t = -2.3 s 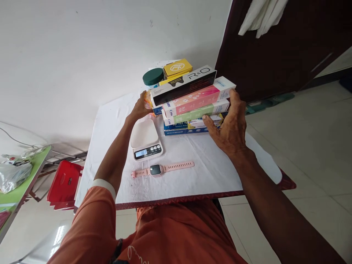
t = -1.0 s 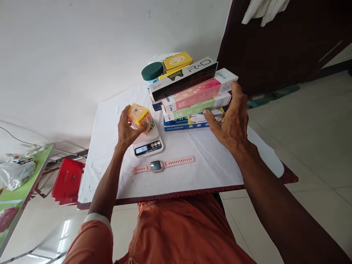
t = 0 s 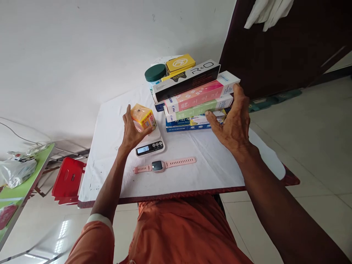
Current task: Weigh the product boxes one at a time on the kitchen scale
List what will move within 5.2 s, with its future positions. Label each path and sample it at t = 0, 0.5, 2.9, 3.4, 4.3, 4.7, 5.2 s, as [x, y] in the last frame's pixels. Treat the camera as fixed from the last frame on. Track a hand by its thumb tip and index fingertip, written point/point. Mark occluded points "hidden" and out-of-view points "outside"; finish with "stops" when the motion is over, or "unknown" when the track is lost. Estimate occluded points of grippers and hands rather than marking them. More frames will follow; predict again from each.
small yellow-orange box: [143, 118] [117, 110] hidden [103, 111] stops
black and white R&O box: [186, 81] [186, 81] [186, 81] [186, 81] [186, 81] [194, 73] [197, 69]
left hand: [153, 129]/[130, 103] [124, 114]/[104, 103] unknown

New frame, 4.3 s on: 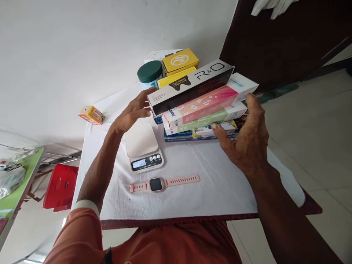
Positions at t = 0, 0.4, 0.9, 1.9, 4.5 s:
black and white R&O box: [191, 87] [199, 79] [203, 74] [133, 142] [95, 141]
left hand: [157, 114]/[159, 93] [172, 114]/[166, 89] [192, 97]/[180, 87] [124, 153]/[121, 141] [95, 147]/[91, 141]
right hand: [206, 132]/[246, 93] [207, 131]/[246, 94] [208, 129]/[244, 94] [208, 130]/[240, 97] [205, 131]/[238, 96]

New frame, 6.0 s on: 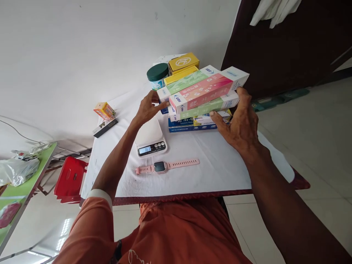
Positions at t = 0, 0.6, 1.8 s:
light green toothpaste box: [187, 81] [175, 77] [135, 128]
left hand: [170, 103]/[162, 98] [155, 100]/[149, 93] [126, 141]/[122, 135]

